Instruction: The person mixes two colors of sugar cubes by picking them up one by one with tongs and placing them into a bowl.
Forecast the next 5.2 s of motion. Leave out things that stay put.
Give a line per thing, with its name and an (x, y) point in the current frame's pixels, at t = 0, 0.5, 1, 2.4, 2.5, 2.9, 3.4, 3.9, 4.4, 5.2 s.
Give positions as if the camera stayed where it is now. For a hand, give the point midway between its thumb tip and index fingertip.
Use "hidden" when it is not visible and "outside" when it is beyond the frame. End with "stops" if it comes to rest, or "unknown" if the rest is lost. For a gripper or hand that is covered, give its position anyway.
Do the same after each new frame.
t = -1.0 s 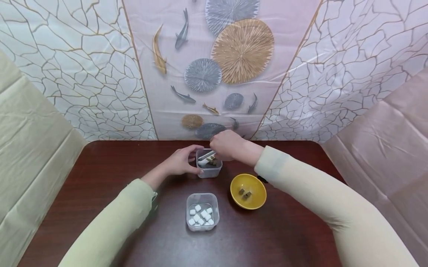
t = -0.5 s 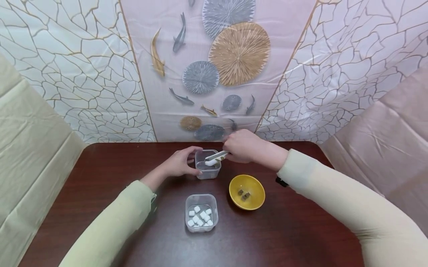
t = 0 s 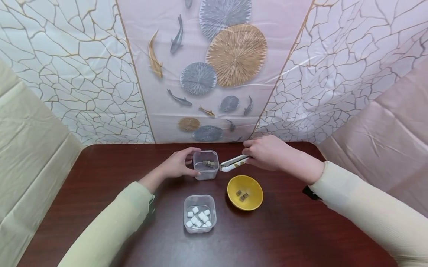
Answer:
white tongs: (235, 162) (250, 173) (251, 181) (214, 156) (213, 156) (210, 159) (208, 161) stops
brown sugar cube: (223, 167) (238, 178) (240, 186) hidden hidden hidden hidden hidden hidden hidden
right hand: (252, 160) (267, 172) (268, 179) (229, 153) (228, 152) (224, 154) (222, 156) stops

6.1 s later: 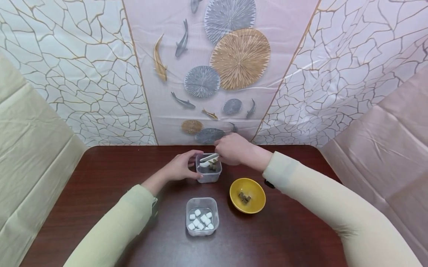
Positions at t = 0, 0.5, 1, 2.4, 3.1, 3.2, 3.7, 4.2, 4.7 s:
white tongs: (210, 159) (221, 160) (239, 165) (252, 181) (224, 161) (221, 160) (216, 160) (213, 162) (213, 163)
brown sugar cube: hidden (210, 162) (227, 169) hidden hidden hidden hidden hidden hidden
right hand: (225, 158) (237, 157) (257, 162) (267, 177) (239, 156) (236, 155) (229, 152) (224, 152) (224, 153)

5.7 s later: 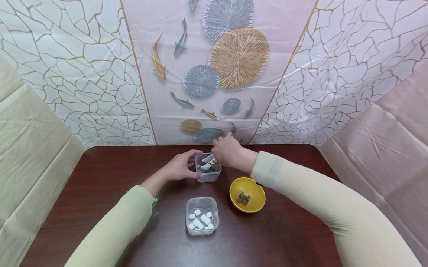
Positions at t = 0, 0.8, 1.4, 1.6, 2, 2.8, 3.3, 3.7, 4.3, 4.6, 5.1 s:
white tongs: (210, 162) (210, 164) (214, 157) (223, 157) (238, 163) (257, 183) (255, 185) (246, 170) (222, 157) (217, 158) (214, 161)
brown sugar cube: hidden hidden hidden (213, 163) (228, 168) (246, 188) hidden hidden hidden hidden hidden
right hand: (222, 152) (221, 156) (229, 154) (238, 154) (255, 159) (273, 180) (271, 183) (262, 167) (237, 151) (229, 150) (225, 151)

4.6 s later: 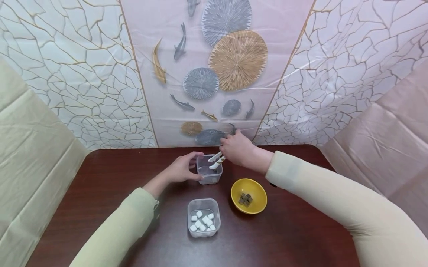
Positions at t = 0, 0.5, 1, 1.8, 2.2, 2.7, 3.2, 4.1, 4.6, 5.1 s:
white tongs: (217, 159) (215, 163) (214, 166) (216, 162) (220, 158) (230, 162) (245, 172) (254, 183) (232, 163) (216, 161)
brown sugar cube: hidden hidden hidden hidden (212, 163) (219, 169) (232, 178) hidden hidden hidden
right hand: (229, 151) (225, 153) (220, 155) (228, 153) (234, 152) (246, 155) (261, 167) (268, 178) (248, 158) (231, 155)

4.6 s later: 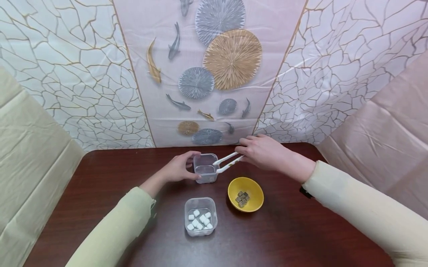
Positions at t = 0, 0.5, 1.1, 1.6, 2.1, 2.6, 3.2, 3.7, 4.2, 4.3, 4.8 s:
white tongs: (228, 162) (213, 160) (208, 166) (206, 166) (205, 165) (206, 165) (211, 159) (227, 160) (244, 173) (248, 177) (250, 186)
brown sugar cube: hidden hidden hidden hidden hidden hidden (203, 165) (218, 165) (235, 178) (237, 182) (239, 192)
right hand: (244, 156) (227, 154) (220, 159) (217, 160) (217, 158) (217, 154) (225, 151) (241, 152) (260, 166) (262, 170) (264, 179)

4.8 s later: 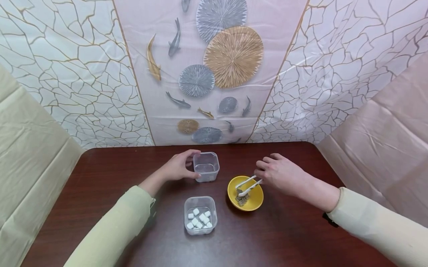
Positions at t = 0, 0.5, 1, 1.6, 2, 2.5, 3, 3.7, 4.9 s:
white tongs: (250, 185) (240, 168) (220, 156) (210, 164) (209, 166) (208, 165) (208, 163) (206, 166) (215, 156)
right hand: (264, 178) (256, 163) (234, 149) (221, 154) (219, 156) (218, 155) (219, 155) (217, 158) (230, 148)

